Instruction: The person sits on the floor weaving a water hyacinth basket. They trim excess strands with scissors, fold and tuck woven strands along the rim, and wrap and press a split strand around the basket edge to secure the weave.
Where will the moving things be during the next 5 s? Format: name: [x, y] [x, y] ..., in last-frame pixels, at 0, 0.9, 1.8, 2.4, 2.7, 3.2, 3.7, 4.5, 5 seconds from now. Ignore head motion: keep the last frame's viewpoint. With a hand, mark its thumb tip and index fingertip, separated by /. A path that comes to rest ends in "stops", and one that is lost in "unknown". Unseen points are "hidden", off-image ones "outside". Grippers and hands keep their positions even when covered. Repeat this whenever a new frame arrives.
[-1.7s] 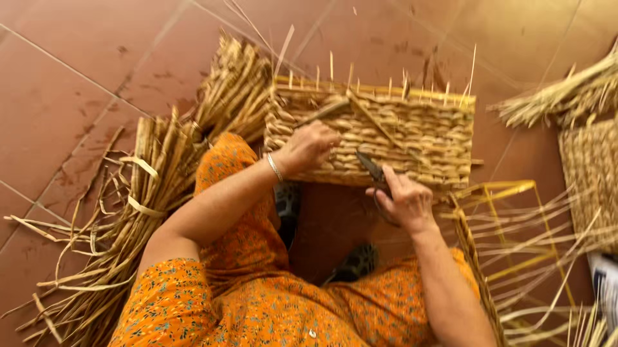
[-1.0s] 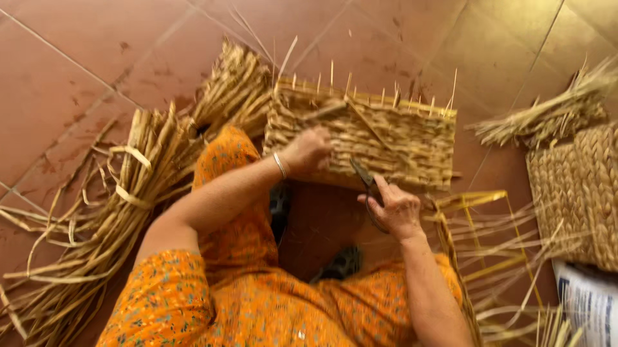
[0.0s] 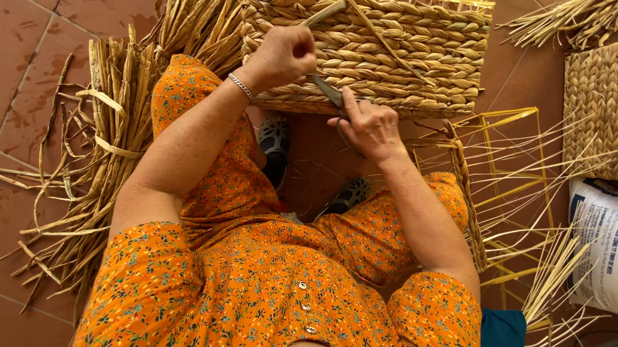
dark metal scissors: [341, 104] [359, 102] [359, 102] [386, 93] [425, 98] [421, 106] [439, 104] [418, 83] [413, 69]
left hand: [310, 57]/[308, 59] [306, 60]/[304, 60] [316, 72]/[309, 69] [308, 88]/[308, 91] [328, 122]/[327, 124] [353, 87]/[352, 86] [351, 83]/[352, 82] [402, 20]/[401, 28] [397, 21]/[399, 23]
right hand: [332, 120]/[349, 85] [348, 123]/[365, 82] [348, 122]/[366, 81] [373, 105]/[398, 75] [404, 108]/[434, 85] [403, 117]/[431, 94] [416, 115]/[447, 94] [402, 98]/[432, 71] [393, 84]/[427, 56]

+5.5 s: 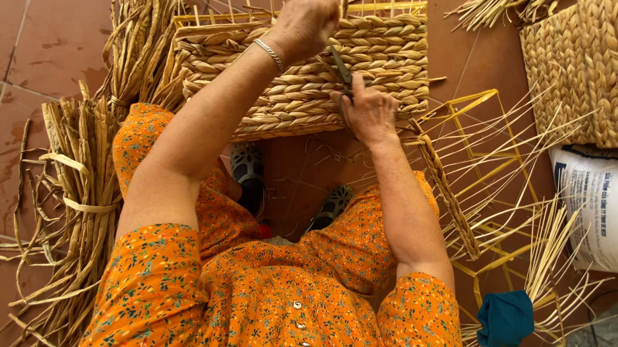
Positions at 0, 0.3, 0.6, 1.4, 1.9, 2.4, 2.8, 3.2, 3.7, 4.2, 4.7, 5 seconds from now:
woven basket with yellow frame: [303, 72] [307, 70] [304, 69] [311, 68] [314, 67] [311, 69] [313, 68] [315, 68] [311, 78] [301, 92] [301, 92] [302, 80]
dark metal scissors: [346, 79] [357, 71] [301, 75] [256, 55] [270, 52] [286, 86] [252, 99] [246, 102] [350, 79] [485, 148] [439, 129] [430, 115]
right hand: [336, 94]/[358, 83] [339, 85]/[363, 66] [293, 96]/[308, 62] [250, 79]/[261, 34] [261, 72]/[280, 41] [280, 109]/[287, 74] [253, 124]/[252, 82] [247, 124]/[248, 83] [328, 86]/[351, 69] [475, 137]/[478, 142] [418, 137]/[447, 120] [411, 128]/[441, 101]

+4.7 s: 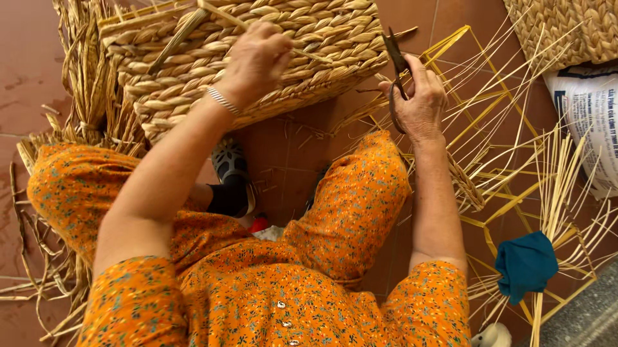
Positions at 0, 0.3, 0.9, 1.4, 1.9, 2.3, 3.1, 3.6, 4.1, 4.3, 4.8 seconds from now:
woven basket with yellow frame: [246, 60] [247, 54] [247, 55] [256, 44] [256, 41] [258, 42] [261, 111] [254, 105] [276, 90] [273, 84] [270, 69]
dark metal scissors: [399, 69] [389, 55] [374, 49] [383, 33] [361, 43] [362, 57] [455, 139] [444, 149] [437, 147] stops
left hand: [286, 52]/[284, 49] [329, 30]/[325, 23] [325, 31]/[333, 22] [281, 31]/[282, 29] [264, 17]/[269, 13] [150, 39]/outside [174, 132]/[124, 90] [161, 129]/[113, 85] [163, 88]/[151, 55] [205, 69]/[208, 46] [205, 63]/[206, 54]
right hand: [378, 83]/[406, 58] [371, 76]/[395, 38] [363, 69]/[383, 33] [367, 53]/[388, 21] [348, 68]/[365, 31] [355, 80]/[364, 35] [441, 133]/[468, 120] [433, 154]/[454, 136] [406, 86]/[408, 79] [289, 66]/[284, 52] [267, 83]/[275, 68]

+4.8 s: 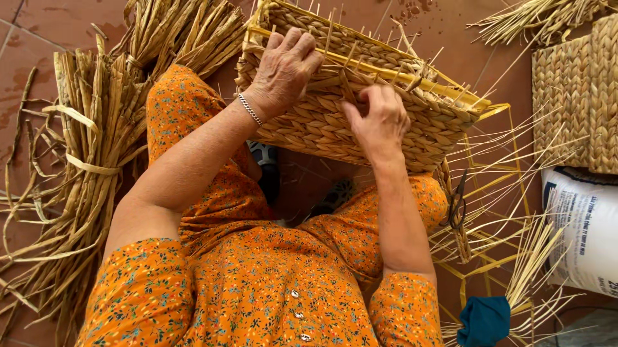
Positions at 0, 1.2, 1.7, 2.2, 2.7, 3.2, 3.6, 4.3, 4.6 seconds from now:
woven basket with yellow frame: [359, 92] [356, 92] [332, 72] [324, 63] [323, 66] [339, 83] [357, 92] stops
dried water hyacinth strand: hidden hidden hidden hidden [75, 79] [160, 65] [252, 50] [271, 56] [243, 44]
left hand: [310, 66]/[316, 60] [277, 60]/[275, 59] unknown
right hand: [350, 101]/[363, 93] [347, 60]/[348, 57] [352, 43]/[359, 37] [352, 35]/[359, 32] [352, 41]/[360, 38] [356, 65]/[358, 59] [344, 95]/[347, 92] [344, 58]/[354, 55] [341, 73]/[335, 60]

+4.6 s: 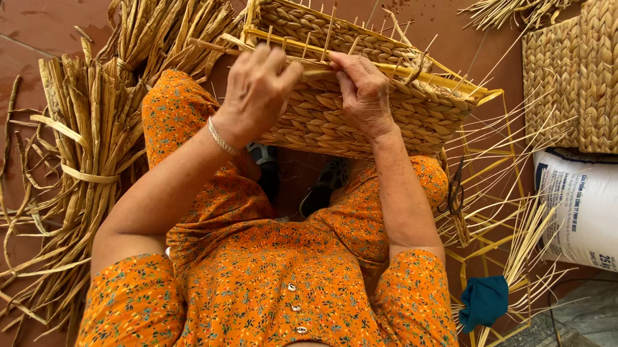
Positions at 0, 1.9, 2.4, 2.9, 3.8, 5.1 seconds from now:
woven basket with yellow frame: [359, 85] [322, 66] [318, 68] [337, 81] [362, 88] [357, 84]
dried water hyacinth strand: [241, 45] [289, 69] [289, 75] [276, 94] [242, 97] [288, 8]
dried water hyacinth strand: hidden hidden [49, 107] [106, 99] [221, 82] [211, 73]
right hand: [341, 71]/[336, 58] [336, 36]/[339, 31] [334, 43]/[338, 36] [333, 64]/[338, 57] [331, 72]/[337, 72] [324, 61]/[320, 53]

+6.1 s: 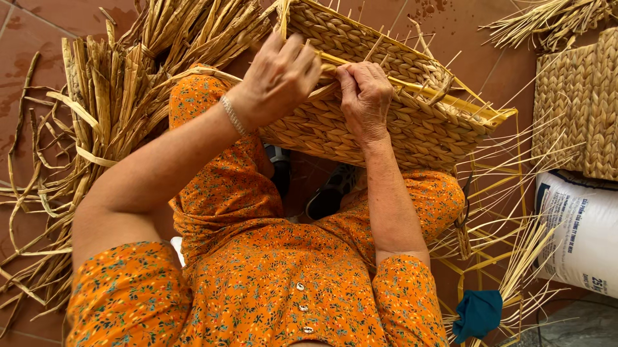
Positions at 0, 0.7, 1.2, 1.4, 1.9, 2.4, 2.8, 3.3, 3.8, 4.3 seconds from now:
dried water hyacinth strand: hidden [258, 50] [259, 47] [257, 46] [259, 45] [249, 49] [236, 47] [233, 58] [227, 72] [274, 91]
dried water hyacinth strand: [224, 75] [252, 88] [232, 79] [234, 80] [242, 82] [236, 80] [213, 72] [208, 79] [206, 86] [260, 68]
left hand: [304, 66]/[299, 62] [189, 48]/[206, 26] [296, 85]/[296, 72] [296, 92]/[298, 80] [310, 99]/[319, 78] [313, 79]/[314, 81] [305, 78]/[310, 66] [302, 83]/[309, 69] [293, 83]/[290, 77] [249, 62]/[246, 56]
right hand: [340, 68]/[341, 69] [336, 63]/[332, 62] [333, 67]/[328, 57] [336, 82]/[327, 65] [337, 69]/[336, 64] [332, 69]/[333, 64] [325, 74]/[319, 70] [324, 79]/[320, 76] [312, 75]/[313, 77] [319, 66]/[324, 62]

